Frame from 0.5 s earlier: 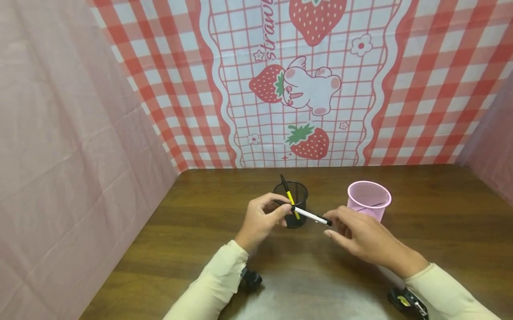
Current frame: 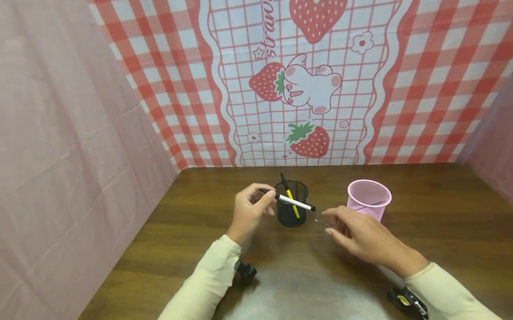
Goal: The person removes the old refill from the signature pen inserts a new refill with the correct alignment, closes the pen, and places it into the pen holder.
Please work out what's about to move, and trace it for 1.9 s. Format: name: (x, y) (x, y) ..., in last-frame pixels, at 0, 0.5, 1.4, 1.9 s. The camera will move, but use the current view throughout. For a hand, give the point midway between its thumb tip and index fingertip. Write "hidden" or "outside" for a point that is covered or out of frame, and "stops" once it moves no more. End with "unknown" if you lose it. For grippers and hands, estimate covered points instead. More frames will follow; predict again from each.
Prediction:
white pen with black cap: (288, 200) (275, 190) (281, 198) (284, 201)
left hand: (279, 192) (266, 184) (276, 188) (281, 188)

